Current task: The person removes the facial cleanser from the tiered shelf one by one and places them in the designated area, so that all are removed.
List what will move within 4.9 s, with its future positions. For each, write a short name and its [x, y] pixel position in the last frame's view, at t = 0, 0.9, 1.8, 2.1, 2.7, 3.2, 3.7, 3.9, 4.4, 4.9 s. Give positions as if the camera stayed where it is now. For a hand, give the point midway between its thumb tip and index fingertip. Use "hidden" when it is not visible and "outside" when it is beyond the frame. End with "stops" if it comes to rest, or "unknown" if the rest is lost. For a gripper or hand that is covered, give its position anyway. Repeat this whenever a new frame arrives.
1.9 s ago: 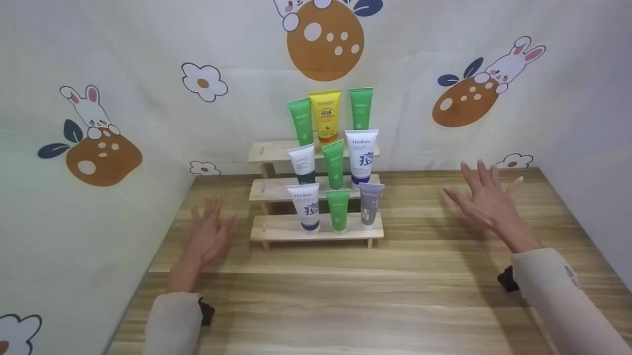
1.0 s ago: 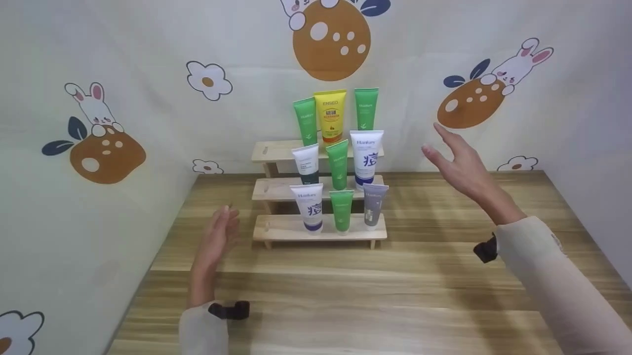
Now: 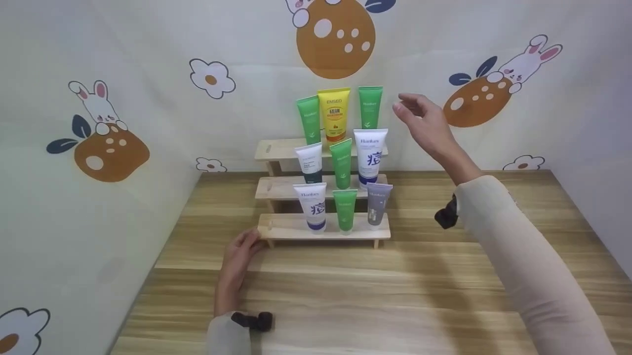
green cleanser tube with white cap: [369, 110] [369, 110] [373, 111] [383, 110] [413, 132] [425, 153] [424, 173] [424, 180] [412, 188] [410, 191]
right hand: [392, 103] [373, 94] [375, 101] [386, 97] [416, 114] [428, 136] [426, 155] [425, 163] [414, 172] [411, 176]

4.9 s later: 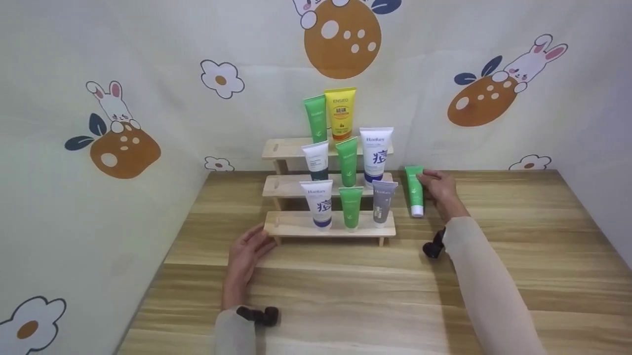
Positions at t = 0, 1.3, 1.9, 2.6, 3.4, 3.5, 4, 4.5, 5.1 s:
right hand: [416, 176] [412, 183] [408, 188] [408, 187] [413, 144] [410, 133] [389, 106] [366, 97] [344, 102]

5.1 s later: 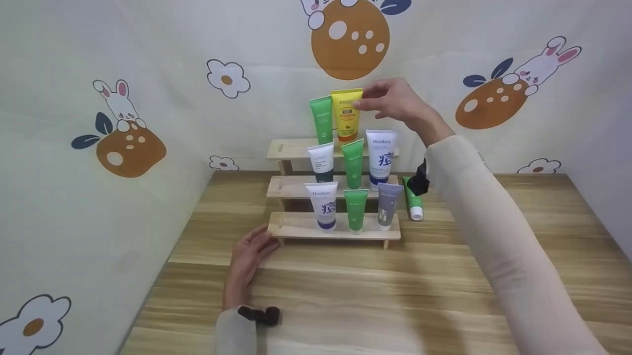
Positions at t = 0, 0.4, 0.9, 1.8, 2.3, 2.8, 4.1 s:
yellow cleanser tube: [347, 115] [347, 115] [347, 116] [371, 105] [407, 112] [429, 121] [440, 177]
right hand: [351, 103] [349, 105] [347, 109] [373, 92] [409, 96] [432, 105] [442, 158]

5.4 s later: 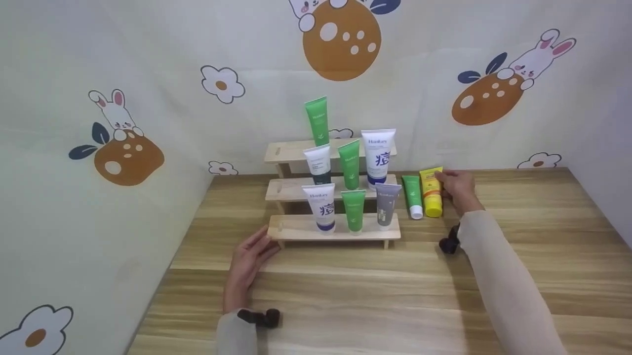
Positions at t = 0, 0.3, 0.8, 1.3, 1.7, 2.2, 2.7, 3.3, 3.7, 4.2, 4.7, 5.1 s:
green cleanser tube with white cap: [318, 121] [318, 121] [318, 121] [318, 121] [318, 121] [318, 121] [318, 121] [318, 121] [319, 122] [317, 120] [313, 112] [315, 104]
right hand: [437, 176] [442, 172] [437, 143] [421, 124] [397, 103] [354, 99] [331, 98] [319, 105] [315, 112] [312, 110] [311, 97] [317, 86]

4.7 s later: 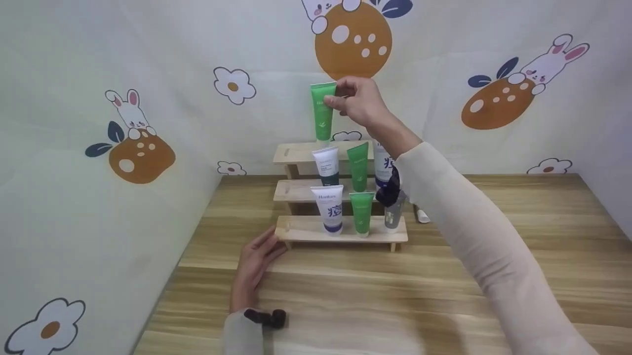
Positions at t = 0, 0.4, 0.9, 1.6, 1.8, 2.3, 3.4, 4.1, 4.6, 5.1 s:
green cleanser tube with white cap: [323, 113] [326, 106] [361, 96] [424, 121] [443, 127] [470, 140] [480, 178] [472, 194] [471, 194] [468, 196]
right hand: [321, 99] [327, 89] [365, 78] [430, 98] [445, 104] [473, 121] [475, 163] [468, 179] stops

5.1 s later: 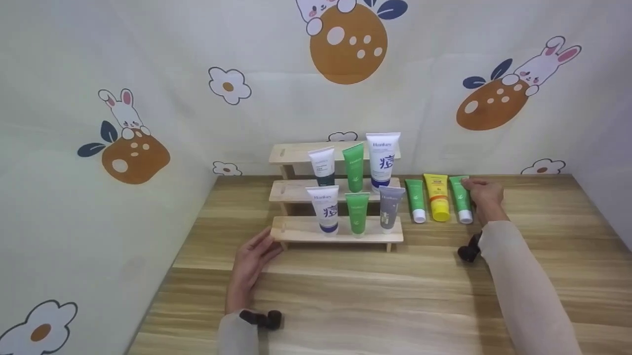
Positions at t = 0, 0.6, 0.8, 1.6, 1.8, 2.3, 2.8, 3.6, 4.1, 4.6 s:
large white and blue cleanser tube: [382, 161] [382, 161] [382, 161] [382, 161] [382, 161] [382, 161] [382, 160] [400, 156] [430, 159] [460, 168]
right hand: [462, 184] [462, 181] [456, 172] [416, 146] [406, 148] [390, 152] [383, 153] [400, 146] [429, 147] [460, 155]

